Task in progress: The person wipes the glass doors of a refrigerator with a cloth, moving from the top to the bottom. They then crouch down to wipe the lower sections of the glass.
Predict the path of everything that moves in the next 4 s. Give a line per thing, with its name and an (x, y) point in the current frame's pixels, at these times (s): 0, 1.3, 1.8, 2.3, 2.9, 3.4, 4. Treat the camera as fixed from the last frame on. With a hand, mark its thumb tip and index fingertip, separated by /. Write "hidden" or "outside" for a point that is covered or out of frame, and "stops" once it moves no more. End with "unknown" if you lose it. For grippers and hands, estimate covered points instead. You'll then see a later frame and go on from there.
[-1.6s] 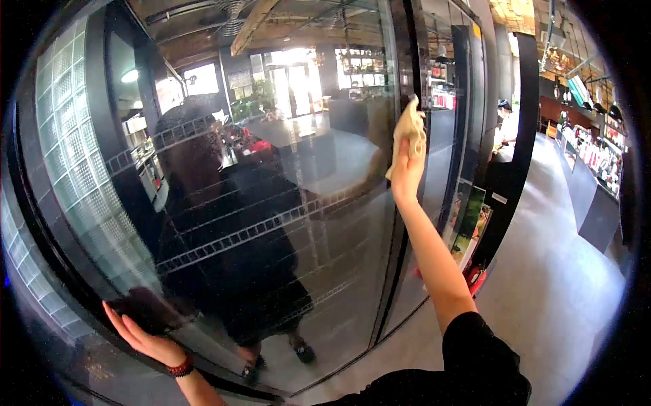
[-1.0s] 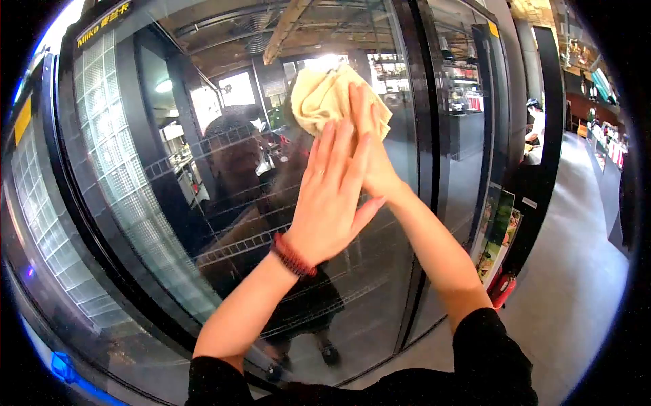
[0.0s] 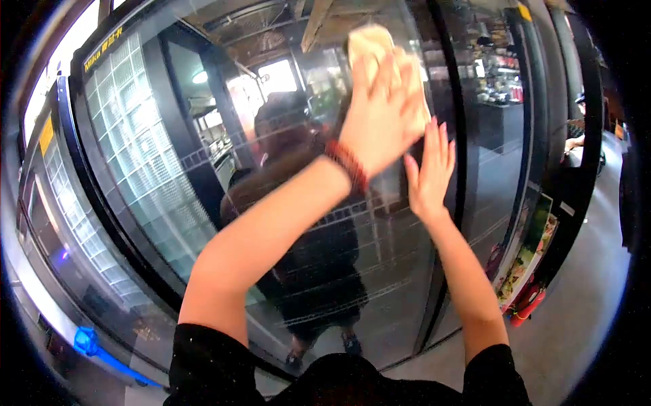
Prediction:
pale yellow cleaning cloth: (382, 67) hidden (189, 223) (214, 229) (221, 230) (420, 216) (359, 245)

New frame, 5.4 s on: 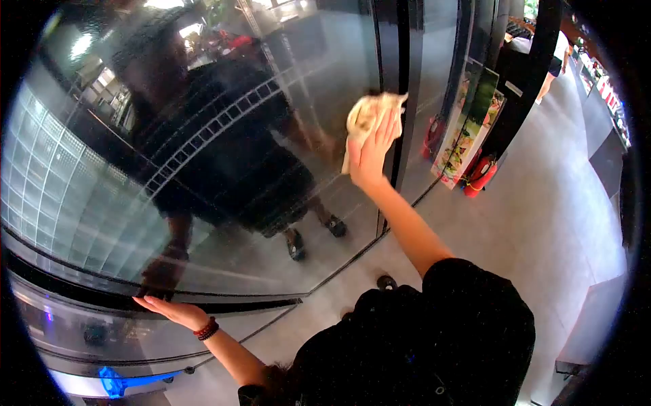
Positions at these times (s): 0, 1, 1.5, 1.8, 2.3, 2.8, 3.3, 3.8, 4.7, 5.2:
pale yellow cleaning cloth: (373, 124) (388, 175) (317, 190) (238, 241) (118, 267) (239, 295) (205, 285) (225, 301) (277, 305) hidden
left hand: (146, 300)/(132, 294) (145, 296)/(135, 292) (148, 304)/(136, 291) (143, 315)/(141, 284) (139, 322)/(138, 292) (169, 313)/(163, 293) (167, 304)/(167, 286) (176, 312)/(157, 302) (218, 315)/(205, 321) unknown
right hand: (351, 135)/(379, 107) (381, 175)/(397, 168) (291, 203)/(332, 183) (218, 266)/(225, 240) (135, 291)/(117, 288) (252, 302)/(241, 302) (220, 298)/(203, 301) (232, 312)/(222, 311) (283, 308)/(275, 308) unknown

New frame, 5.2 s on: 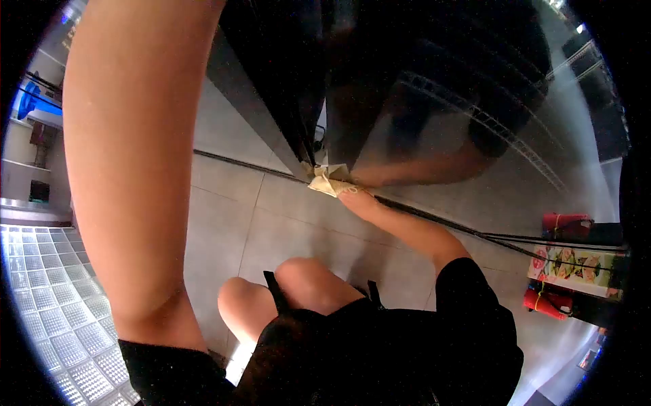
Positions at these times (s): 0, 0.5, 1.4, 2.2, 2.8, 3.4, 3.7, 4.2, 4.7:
pale yellow cleaning cloth: hidden hidden (366, 179) (547, 166) (472, 195) (473, 208) (612, 208) (515, 232) (574, 245)

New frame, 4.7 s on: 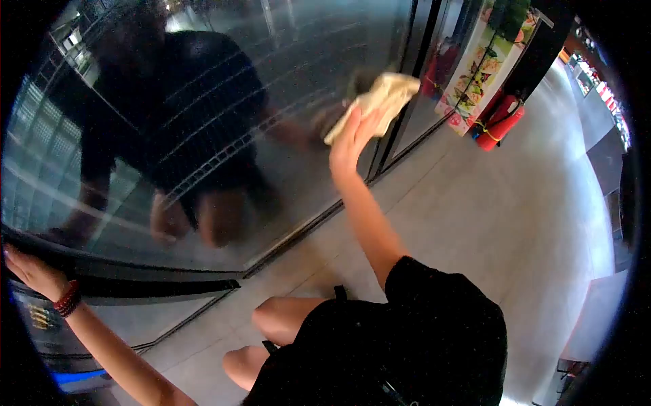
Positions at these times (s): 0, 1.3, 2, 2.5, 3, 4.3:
pale yellow cleaning cloth: (378, 104) (370, 168) (257, 254) (315, 206) (395, 97) hidden
right hand: (355, 110)/(383, 100) (359, 164)/(372, 163) (277, 240)/(265, 234) (327, 189)/(310, 188) (397, 90)/(419, 93) unknown

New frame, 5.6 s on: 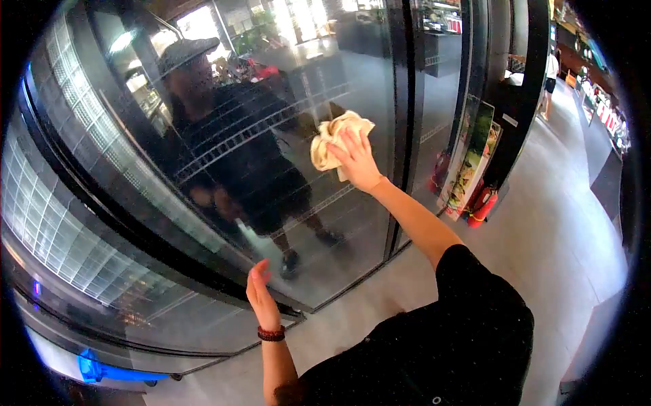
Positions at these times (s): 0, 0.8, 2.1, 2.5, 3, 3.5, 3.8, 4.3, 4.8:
pale yellow cleaning cloth: (339, 140) (407, 57) (483, 152) (475, 123) (426, 54) outside outside (418, 32) (421, 46)
left hand: (254, 272)/(266, 262) (397, 185)/(399, 183) (466, 140)/(463, 142) (458, 142)/(460, 128) (430, 64)/(422, 52) outside outside (419, 44)/(414, 21) (422, 52)/(414, 39)
right hand: (342, 160)/(327, 145) (406, 71)/(407, 50) (496, 148)/(488, 146) (499, 140)/(489, 125) (493, 120)/(486, 108) (487, 104)/(482, 92) (487, 104)/(482, 94) (480, 105)/(472, 96) (474, 93)/(468, 76)

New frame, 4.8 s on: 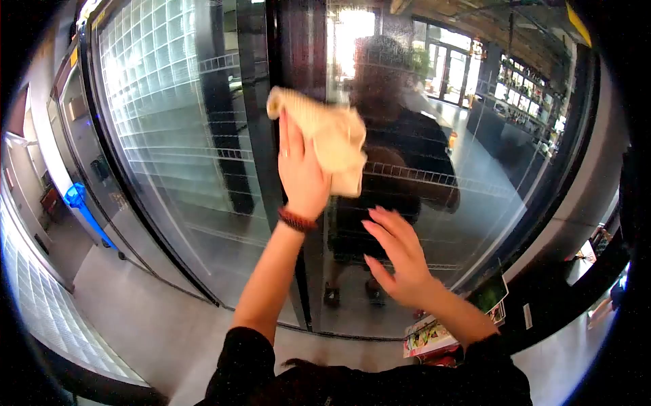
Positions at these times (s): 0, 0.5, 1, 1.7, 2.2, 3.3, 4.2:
pale yellow cleaning cloth: (325, 137) (304, 78) outside hidden (572, 179) (589, 124) outside
left hand: (323, 146)/(309, 121) (263, 129)/(258, 99) (325, 144)/(292, 112) (331, 146)/(305, 121) (330, 146)/(303, 122) (331, 147)/(303, 122) (333, 143)/(303, 116)
right hand: (371, 257)/(367, 224) (295, 127)/(275, 82) unknown

